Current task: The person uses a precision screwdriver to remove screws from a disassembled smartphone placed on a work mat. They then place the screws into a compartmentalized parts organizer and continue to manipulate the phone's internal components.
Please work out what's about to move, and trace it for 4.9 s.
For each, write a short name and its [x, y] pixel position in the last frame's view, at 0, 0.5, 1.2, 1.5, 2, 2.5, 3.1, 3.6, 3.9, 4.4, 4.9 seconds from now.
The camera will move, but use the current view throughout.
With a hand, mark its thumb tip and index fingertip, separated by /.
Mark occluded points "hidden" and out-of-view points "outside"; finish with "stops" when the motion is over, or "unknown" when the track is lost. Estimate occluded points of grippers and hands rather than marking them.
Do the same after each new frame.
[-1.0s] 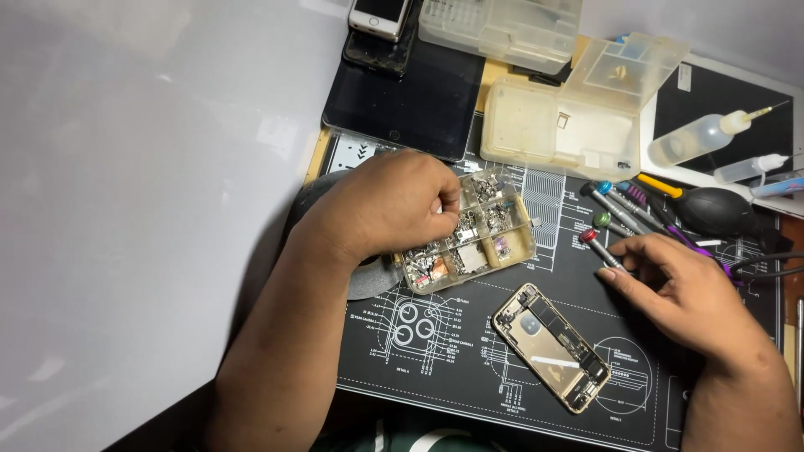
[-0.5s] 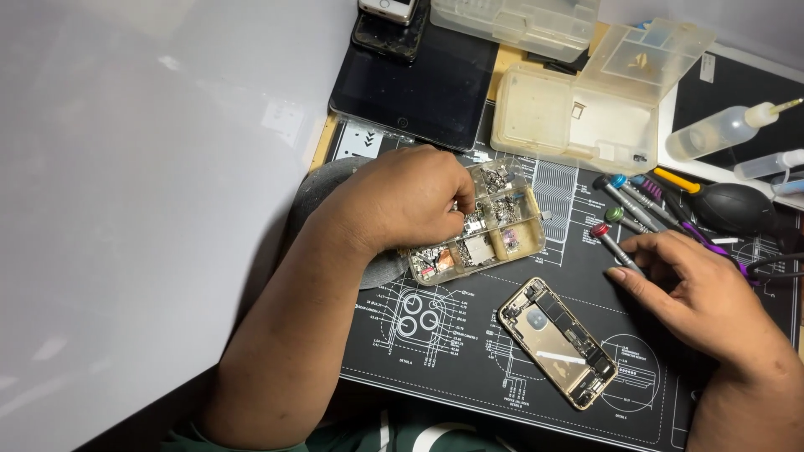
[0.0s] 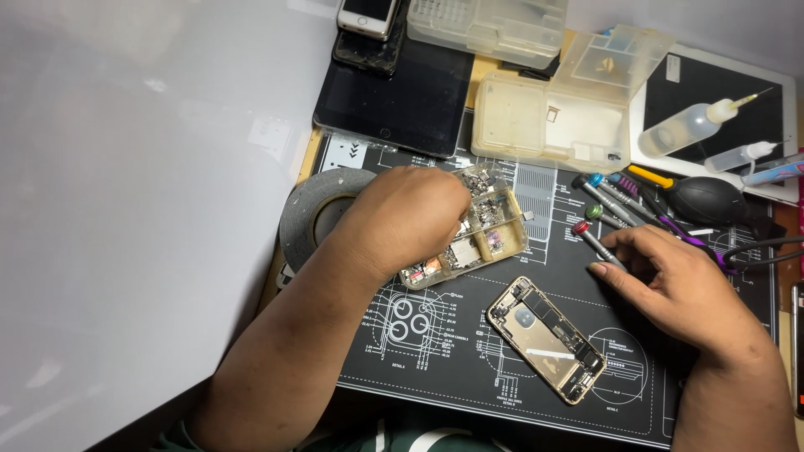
left hand: [413, 218]/[425, 235] [442, 209]/[451, 220] [442, 222]/[434, 234] [464, 223]/[446, 227] [439, 225]/[420, 239] [483, 212]/[474, 208] [470, 203]/[470, 207] [464, 198]/[472, 203] [469, 209]/[475, 218] [454, 206]/[474, 217] [443, 214]/[476, 216]

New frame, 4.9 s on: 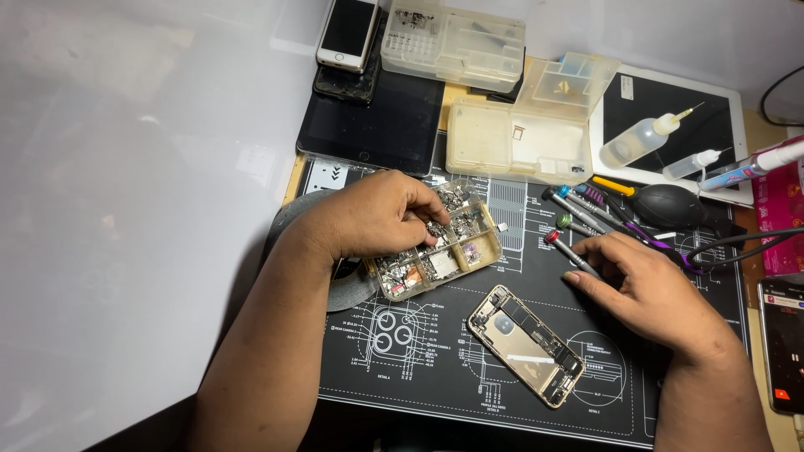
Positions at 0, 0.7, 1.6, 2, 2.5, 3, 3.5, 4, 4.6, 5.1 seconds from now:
tiny metal phone part: hidden [442, 217] [421, 179] [414, 191] hidden hidden hidden hidden hidden hidden
left hand: [417, 229]/[449, 230] [436, 228]/[452, 218] [413, 180]/[409, 189] [408, 188]/[409, 199] [407, 209]/[406, 221] [399, 207]/[387, 226] [411, 198]/[403, 211] [420, 243]/[429, 241] [433, 229]/[420, 238] [429, 206]/[427, 216]

